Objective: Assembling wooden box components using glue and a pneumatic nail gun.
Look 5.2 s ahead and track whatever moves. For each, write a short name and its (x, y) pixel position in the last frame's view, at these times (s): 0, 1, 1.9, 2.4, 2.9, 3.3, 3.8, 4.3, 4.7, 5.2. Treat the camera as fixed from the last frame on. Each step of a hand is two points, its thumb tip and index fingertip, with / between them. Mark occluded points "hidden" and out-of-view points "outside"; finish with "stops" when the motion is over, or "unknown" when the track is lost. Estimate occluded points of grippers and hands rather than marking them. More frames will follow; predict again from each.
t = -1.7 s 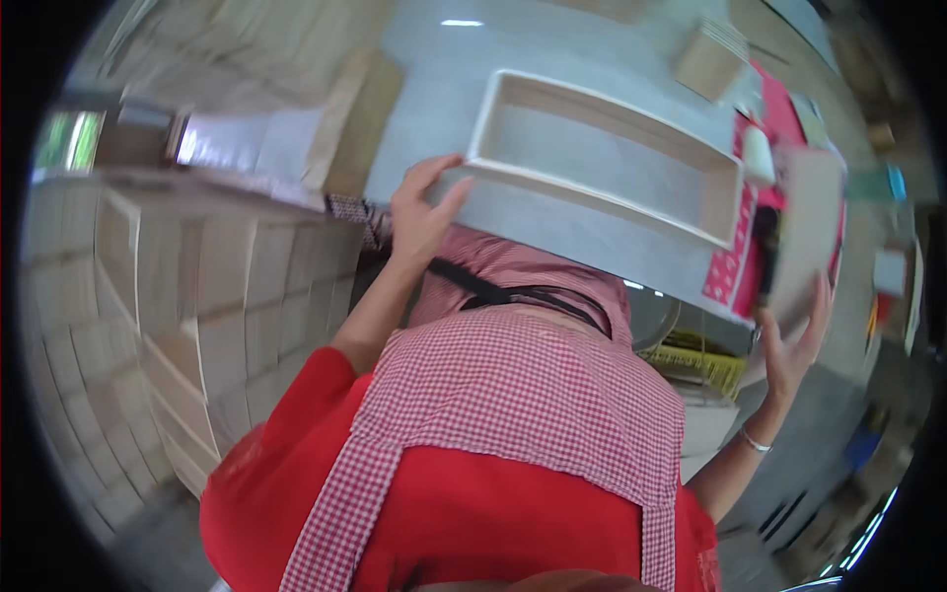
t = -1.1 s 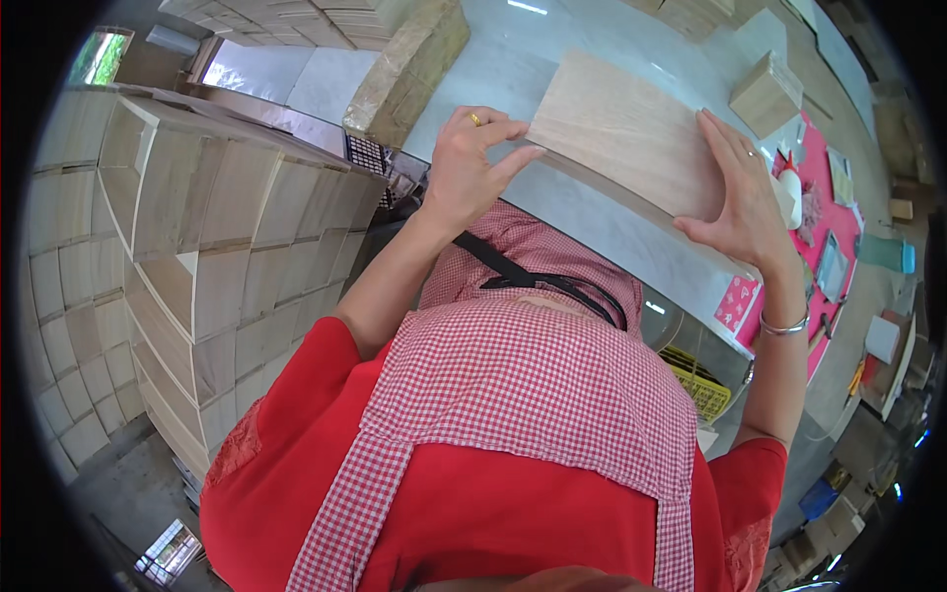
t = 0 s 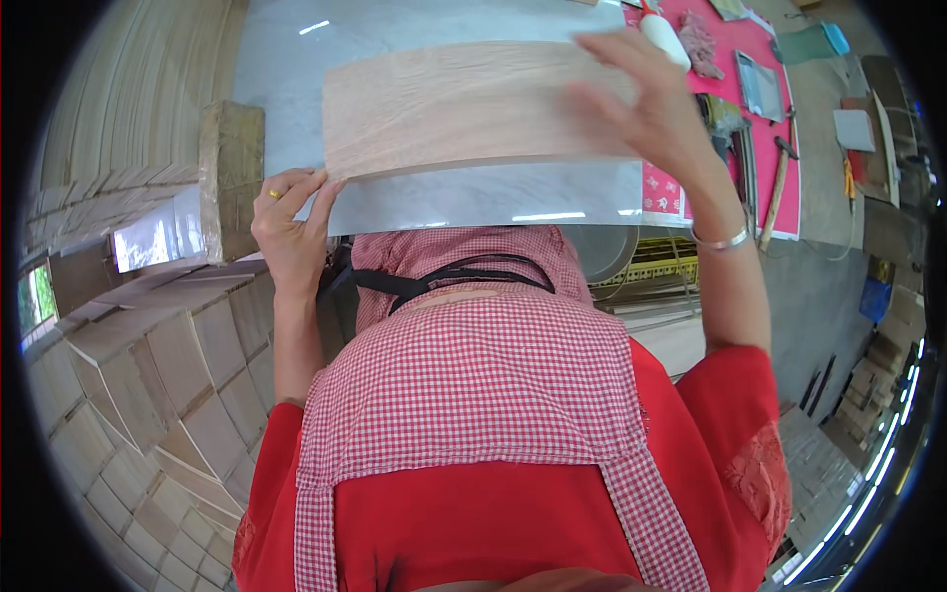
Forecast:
rectangular wooden box frame: (473, 166) (473, 166) (473, 166) hidden hidden hidden (524, 157) (529, 159) (492, 164) hidden
thin wooden panel: (473, 104) (499, 102) (470, 88) (474, 93) (475, 94) (464, 96) (490, 109) (488, 106) (453, 108) (419, 104)
pneumatic nail gun: (728, 136) (728, 136) (734, 127) (732, 195) (728, 191) (723, 187) (662, 174) (666, 172) (583, 176) (457, 170)
left hand: (334, 184)/(323, 170) (329, 185)/(316, 176) (600, 146)/(594, 65) (598, 139)/(598, 73) (598, 142)/(599, 77) (586, 130)/(599, 57) (427, 169)/(405, 89) (437, 167)/(418, 86) (402, 166)/(378, 101) (396, 176)/(378, 106)
right hand: (577, 101)/(579, 40) (650, 163)/(655, 159) (726, 157)/(743, 146) (718, 228)/(727, 226) (712, 227)/(721, 234) (706, 225)/(719, 234) (654, 226)/(668, 208) (652, 220)/(671, 218) (584, 221)/(605, 198) (477, 222)/(504, 185)

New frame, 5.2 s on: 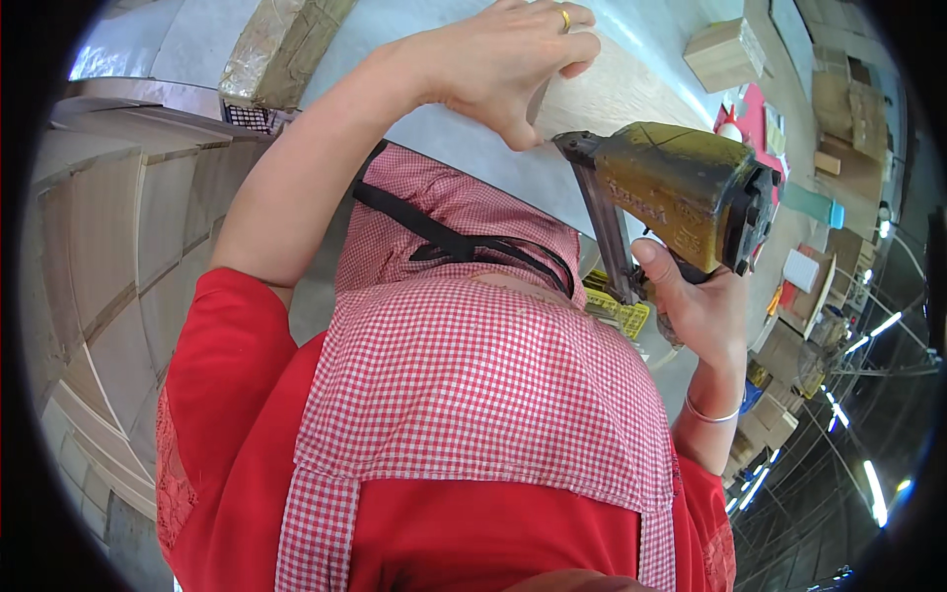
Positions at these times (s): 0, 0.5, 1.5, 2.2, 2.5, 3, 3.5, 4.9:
rectangular wooden box frame: hidden hidden (553, 88) (558, 116) (558, 119) (557, 124) (571, 125) hidden
thin wooden panel: (621, 96) (617, 87) (617, 85) (618, 114) (619, 117) (618, 120) (617, 96) (617, 126)
pneumatic nail gun: (673, 200) (676, 192) (716, 292) (716, 275) (714, 272) (713, 267) (748, 253) (733, 262)
left hand: (537, 131)/(576, 61) (521, 132)/(573, 58) outside outside outside outside outside (629, 176)/(658, 127)
right hand: (639, 238)/(653, 215) (643, 240)/(662, 210) (692, 316)/(713, 297) (693, 302)/(708, 281) (691, 298)/(706, 277) (690, 298)/(703, 277) (724, 272)/(725, 284) (713, 283)/(715, 287)

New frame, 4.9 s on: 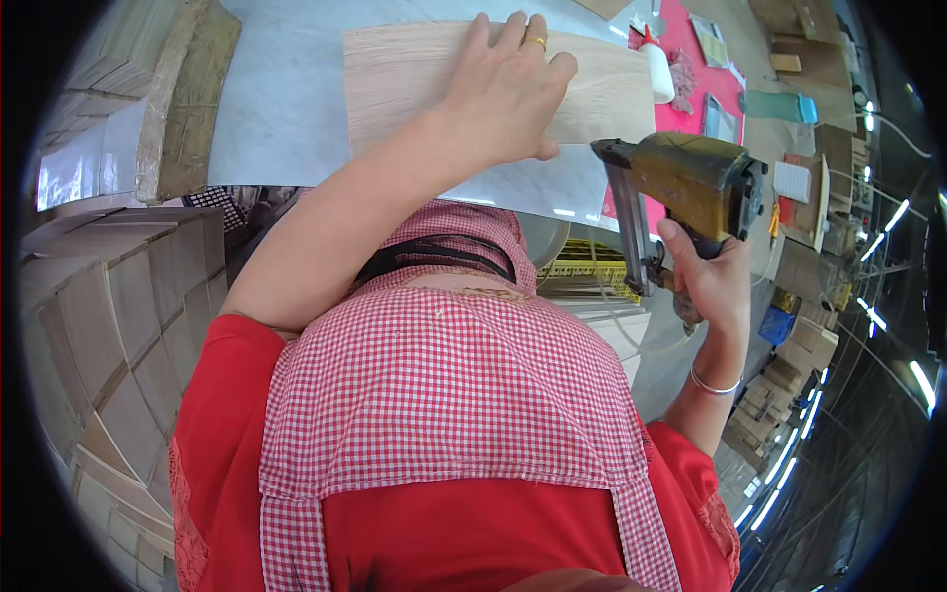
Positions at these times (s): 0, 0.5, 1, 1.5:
thin wooden panel: (500, 89) (517, 87) (475, 83) hidden
pneumatic nail gun: (681, 189) (665, 184) (677, 179) (543, 169)
left hand: (533, 135)/(543, 73) (508, 134)/(520, 66) (406, 171)/(374, 22) unknown
right hand: (662, 220)/(670, 223) (639, 228)/(648, 219) (644, 220)/(655, 207) (507, 237)/(533, 206)

